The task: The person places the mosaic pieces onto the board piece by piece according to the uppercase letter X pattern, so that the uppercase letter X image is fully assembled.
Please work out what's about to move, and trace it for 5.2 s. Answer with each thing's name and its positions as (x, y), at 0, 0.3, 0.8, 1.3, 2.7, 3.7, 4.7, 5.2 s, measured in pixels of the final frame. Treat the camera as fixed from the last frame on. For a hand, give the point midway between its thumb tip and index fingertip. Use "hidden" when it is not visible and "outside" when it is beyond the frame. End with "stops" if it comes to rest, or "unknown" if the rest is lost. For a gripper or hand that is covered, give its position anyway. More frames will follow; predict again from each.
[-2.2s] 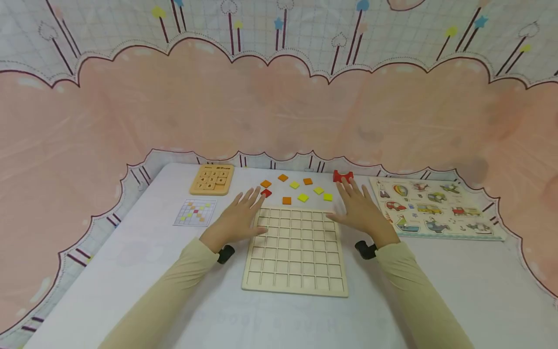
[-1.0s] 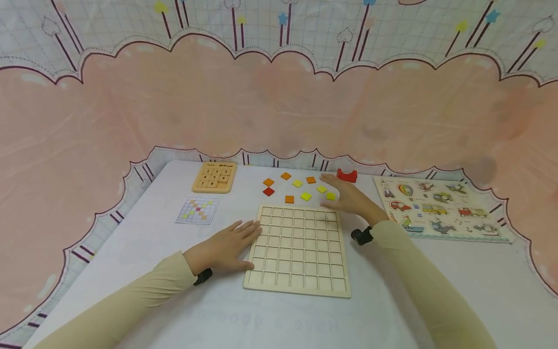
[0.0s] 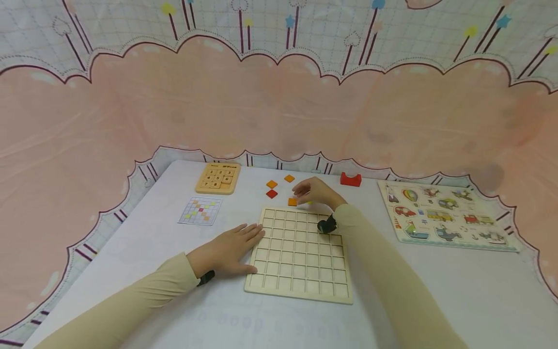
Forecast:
orange square tile: (293, 202) (292, 202) (290, 203) (288, 204) (283, 210) (280, 222) stops
right hand: (289, 197) (287, 200) (285, 202) (283, 203) (278, 212) (275, 223) (276, 223) (281, 211)

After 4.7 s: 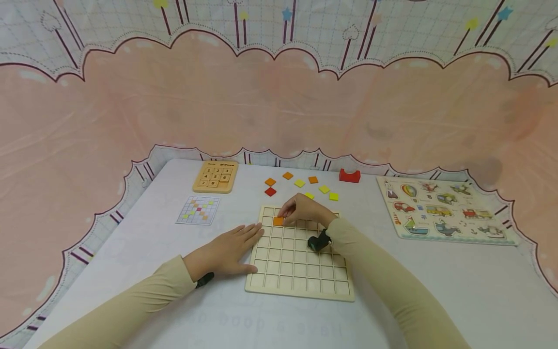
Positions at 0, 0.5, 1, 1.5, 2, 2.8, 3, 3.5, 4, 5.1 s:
orange square tile: (313, 179) (313, 179) (313, 179) (313, 180) (311, 184) (309, 184) (309, 186) (311, 187) (312, 186) (296, 223)
right hand: (275, 221) (280, 209) (307, 177) (308, 179) (307, 182) (305, 186) (305, 186) (306, 188) (306, 187) (292, 224)

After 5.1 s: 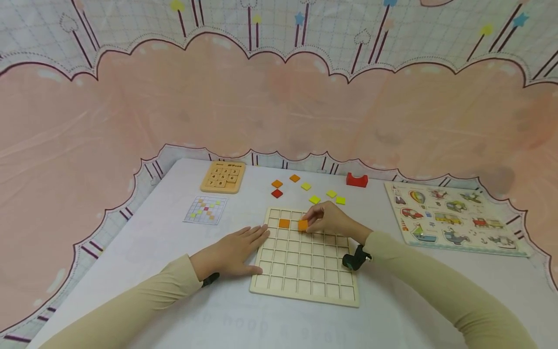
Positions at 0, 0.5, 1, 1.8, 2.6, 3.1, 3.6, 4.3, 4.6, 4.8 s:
orange square tile: (303, 225) (297, 233) stops
right hand: (298, 226) (293, 234) (291, 236) (291, 236) (291, 234) (303, 211) (290, 194) (270, 194) (276, 196) (281, 196)

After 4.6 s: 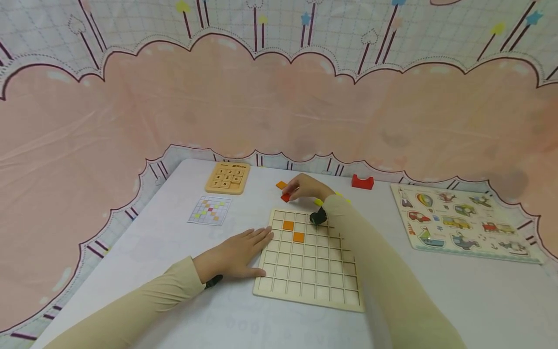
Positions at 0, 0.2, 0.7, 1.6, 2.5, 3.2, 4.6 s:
red square tile: (286, 198) (291, 199) (293, 199) (292, 199) (297, 201) (311, 224) (311, 249)
right hand: (280, 197) (286, 197) (287, 199) (287, 199) (292, 203) (306, 226) (309, 249)

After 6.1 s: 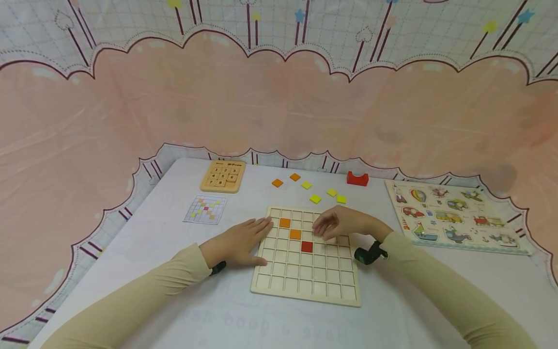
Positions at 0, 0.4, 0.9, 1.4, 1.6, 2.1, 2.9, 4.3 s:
yellow square tile: (341, 200) (341, 200) (341, 200) (342, 200) (342, 200) (346, 202) (347, 201) (333, 221)
right hand: (310, 234) (329, 209) (338, 195) (337, 200) (337, 200) (341, 202) (342, 201) (328, 222)

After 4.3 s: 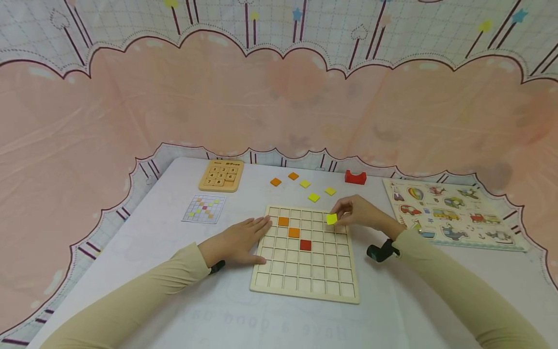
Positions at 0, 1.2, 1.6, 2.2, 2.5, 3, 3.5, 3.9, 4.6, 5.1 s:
yellow square tile: (331, 219) (318, 233) stops
yellow square tile: (314, 198) (314, 198) (314, 198) (314, 198) (314, 198) (314, 198) (312, 200) (310, 201) (314, 204) (322, 218)
right hand: (326, 220) (313, 235) (315, 235) (315, 225) (317, 206) (308, 195) (306, 199) (306, 201) (309, 206) (317, 220)

